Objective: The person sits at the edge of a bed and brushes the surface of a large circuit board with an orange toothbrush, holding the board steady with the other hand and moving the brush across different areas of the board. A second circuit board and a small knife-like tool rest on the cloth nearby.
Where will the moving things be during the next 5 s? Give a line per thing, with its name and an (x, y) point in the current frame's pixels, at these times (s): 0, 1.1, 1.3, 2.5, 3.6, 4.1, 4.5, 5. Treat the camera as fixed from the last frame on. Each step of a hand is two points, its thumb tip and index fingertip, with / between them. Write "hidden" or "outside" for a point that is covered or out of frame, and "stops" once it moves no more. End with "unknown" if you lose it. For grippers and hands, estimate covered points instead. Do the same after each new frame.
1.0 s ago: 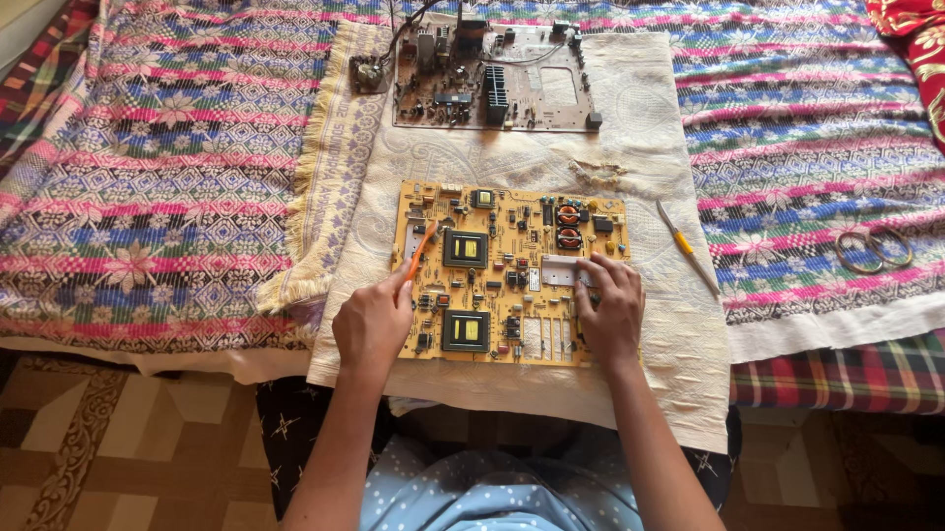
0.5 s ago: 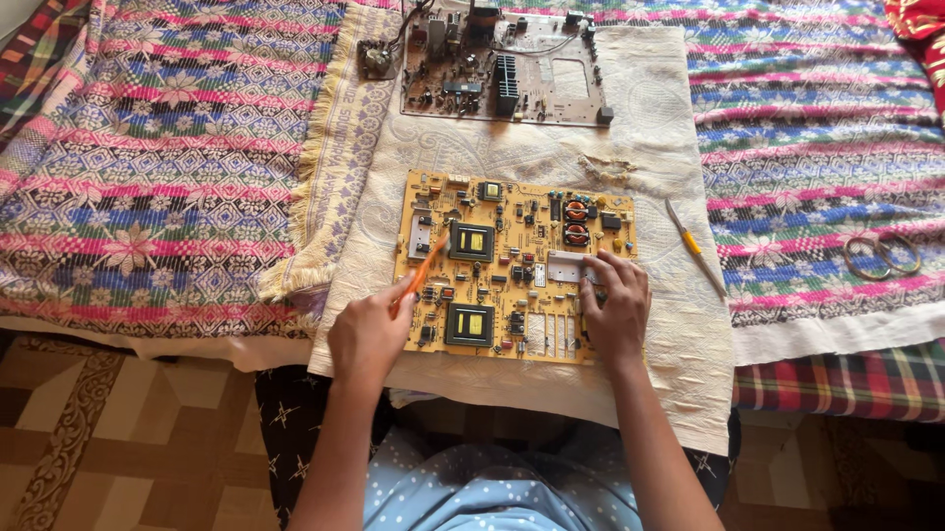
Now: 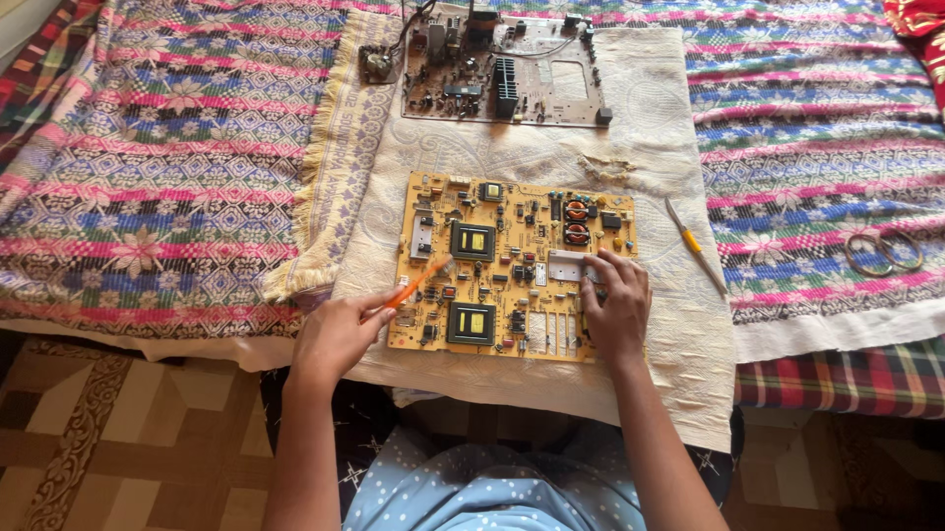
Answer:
orange toothbrush: (400, 296) (446, 283) (425, 284) (588, 301) (532, 330) (549, 333) (551, 325) (543, 316)
left hand: (391, 315)/(398, 297) (430, 289)/(429, 280) (404, 288)/(406, 281) (452, 268)/(458, 240) stops
right hand: (585, 279)/(591, 260) (585, 279)/(588, 259) (585, 281)/(589, 262) (588, 296)/(574, 278) (515, 318)/(522, 293) (541, 325)/(541, 304) (542, 320)/(544, 300) (532, 309)/(539, 289)

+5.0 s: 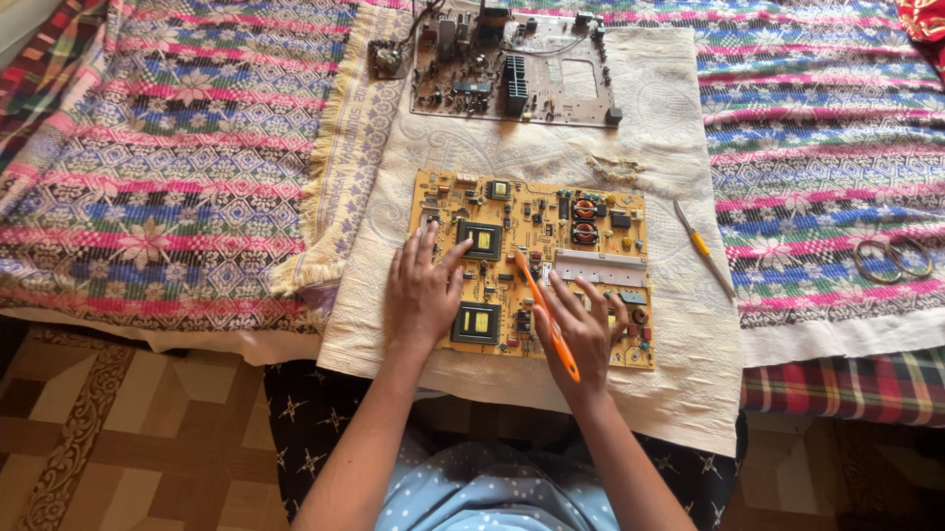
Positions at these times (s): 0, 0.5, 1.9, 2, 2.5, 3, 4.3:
orange toothbrush: (548, 316) (552, 341) (548, 345) (545, 346) (570, 341) (548, 351) (560, 331)
right hand: (536, 309)/(544, 289) (546, 329)/(546, 312) (524, 329)/(521, 319) (523, 330)/(521, 319) (548, 335)/(549, 323) (546, 353)/(535, 338) (555, 336)/(554, 315)

